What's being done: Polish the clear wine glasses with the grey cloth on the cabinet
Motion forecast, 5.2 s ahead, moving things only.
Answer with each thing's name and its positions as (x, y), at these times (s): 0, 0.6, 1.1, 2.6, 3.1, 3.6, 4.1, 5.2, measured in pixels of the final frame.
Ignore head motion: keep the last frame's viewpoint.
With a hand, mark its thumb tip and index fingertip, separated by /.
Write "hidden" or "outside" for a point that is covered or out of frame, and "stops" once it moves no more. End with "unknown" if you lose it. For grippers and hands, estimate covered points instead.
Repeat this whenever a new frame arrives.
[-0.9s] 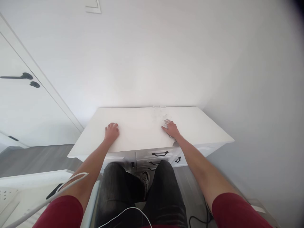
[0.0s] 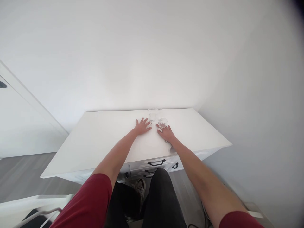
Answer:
grey cloth: (171, 148) (169, 148) (133, 149) (162, 140) (157, 152) (120, 172) (122, 175) (159, 156)
clear wine glass: (162, 124) (160, 123) (120, 125) (107, 126) stops
clear wine glass: (152, 118) (144, 119) (105, 126) (92, 126) (92, 126) (92, 126) (92, 126) hidden
clear wine glass: (160, 113) (160, 113) (160, 113) (159, 113) (146, 123) (100, 137) (92, 137) (92, 136)
left hand: (151, 127)/(151, 123) (142, 129)/(143, 125) (106, 136)/(110, 130) (88, 142)/(85, 138) (87, 142)/(85, 138) (79, 148)/(75, 143) (79, 149)/(75, 144) (105, 130)/(108, 128)
right hand: (158, 130)/(156, 124) (155, 130)/(154, 124) (118, 133)/(121, 129) (153, 123)/(154, 119) (142, 134)/(142, 128) (95, 158)/(96, 148) (98, 158)/(98, 148) (147, 135)/(147, 132)

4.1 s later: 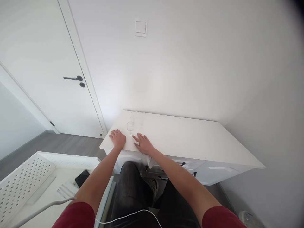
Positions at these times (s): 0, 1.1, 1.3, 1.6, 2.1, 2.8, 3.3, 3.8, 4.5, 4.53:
grey cloth: (150, 161) (180, 157) (180, 157) (180, 156) (177, 146) (179, 144) (166, 136) stops
clear wine glass: (140, 122) (140, 122) (143, 121) (152, 128) (155, 133) (153, 134) (156, 134) stops
left hand: (121, 134)/(118, 130) (141, 124)/(141, 124) (142, 123)/(144, 122) (156, 128)/(152, 126) (162, 138)/(158, 132) (163, 139)/(158, 134) (161, 139)/(158, 135) stops
right hand: (134, 143)/(134, 136) (172, 136)/(171, 134) (172, 136)/(171, 134) (173, 135)/(172, 134) (178, 132)/(177, 136) (188, 130)/(182, 133) (174, 132)/(170, 136) (163, 138)/(163, 130) stops

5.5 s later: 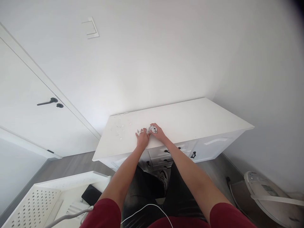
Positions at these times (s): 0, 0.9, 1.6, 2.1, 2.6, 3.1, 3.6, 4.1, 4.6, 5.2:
right hand: (151, 131)/(150, 126) (150, 132)/(148, 126) (147, 133)/(147, 125) (147, 133)/(146, 127) (139, 155)/(135, 165) (145, 153)/(143, 158) (142, 158)/(148, 172) (143, 160)/(149, 173) (146, 166)/(149, 171) (151, 128)/(152, 124)

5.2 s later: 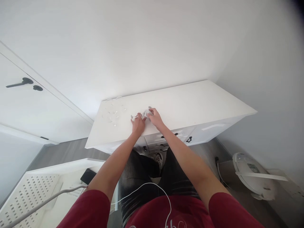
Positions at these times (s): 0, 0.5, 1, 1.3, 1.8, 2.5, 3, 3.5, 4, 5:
grey cloth: (147, 114) (149, 114) (149, 114) (151, 111) (147, 115) (154, 122) (158, 124) (155, 134) (161, 155) (137, 187)
clear wine glass: (142, 116) (143, 116) (143, 116) (143, 116) (143, 117) (141, 118) (139, 117) (140, 131) (131, 139) (144, 165)
left hand: (144, 118)/(142, 116) (144, 119)/(143, 116) (144, 119)/(143, 116) (147, 118)/(143, 116) (148, 119)/(146, 117) (145, 116)/(141, 116) (135, 116)/(142, 118) (128, 129)/(144, 133) (124, 144)/(142, 148) (140, 166)/(147, 161)
right hand: (148, 114)/(148, 110) (147, 117)/(147, 110) (148, 115)/(149, 110) (151, 109)/(149, 107) (145, 112)/(147, 114) (157, 114)/(158, 116) (159, 120)/(162, 124) (153, 130)/(151, 128) (158, 140)/(167, 140) (129, 187)/(140, 162)

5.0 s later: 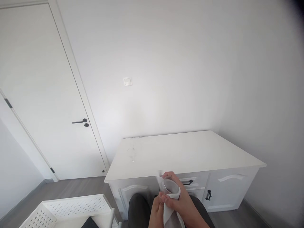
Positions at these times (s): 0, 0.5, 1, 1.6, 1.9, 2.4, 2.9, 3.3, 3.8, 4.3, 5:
grey cloth: (168, 199) (176, 201) (176, 187) (176, 197) (180, 209) (173, 207) outside (177, 225) (157, 217) (172, 225) (188, 192)
clear wine glass: (169, 189) (177, 190) (178, 182) (178, 194) (181, 191) (178, 189) (167, 200) (162, 193) (169, 215) (157, 194) (180, 162)
left hand: (165, 193)/(168, 193) (174, 194)/(175, 195) (174, 202)/(174, 197) (181, 212)/(176, 220) (176, 207)/(176, 219) (177, 213)/(174, 204) (178, 199)/(171, 192) (169, 190)/(165, 186) (180, 220)/(168, 207) (168, 193)/(161, 186) (185, 207)/(173, 180)
right hand: (164, 194)/(167, 183) (172, 195)/(174, 183) (173, 179)/(177, 174) (173, 186)/(172, 186) (174, 188)/(174, 183) (171, 195)/(172, 188) (162, 223)/(159, 211) (166, 218)/(166, 222) (170, 187)/(166, 196) (168, 194)/(170, 207) unknown

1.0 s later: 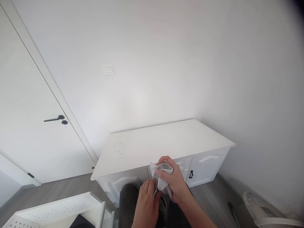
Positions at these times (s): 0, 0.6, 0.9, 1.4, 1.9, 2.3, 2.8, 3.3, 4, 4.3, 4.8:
grey cloth: (161, 177) (162, 186) (164, 198) (159, 195) (163, 214) (162, 212) (144, 207) (158, 211) (174, 178) (178, 169) (170, 149)
clear wine glass: (163, 173) (164, 183) (166, 181) (164, 179) (153, 190) (148, 186) (154, 204) (144, 186) (167, 152) (173, 144) (163, 135)
left hand: (159, 191)/(161, 186) (166, 199)/(162, 206) (161, 196)/(162, 206) (162, 200)/(161, 192) (163, 188)/(158, 182) (155, 182)/(151, 178) (165, 207)/(154, 198) (153, 184)/(147, 179) (170, 193)/(160, 170) (160, 195)/(159, 197) (145, 199)/(145, 208)
right hand: (158, 171)/(162, 165) (159, 177)/(158, 176) (159, 179)/(159, 174) (157, 185)/(159, 178) (149, 211)/(146, 201) (151, 208)/(152, 211) (157, 178)/(153, 186) (156, 184)/(157, 195) unknown

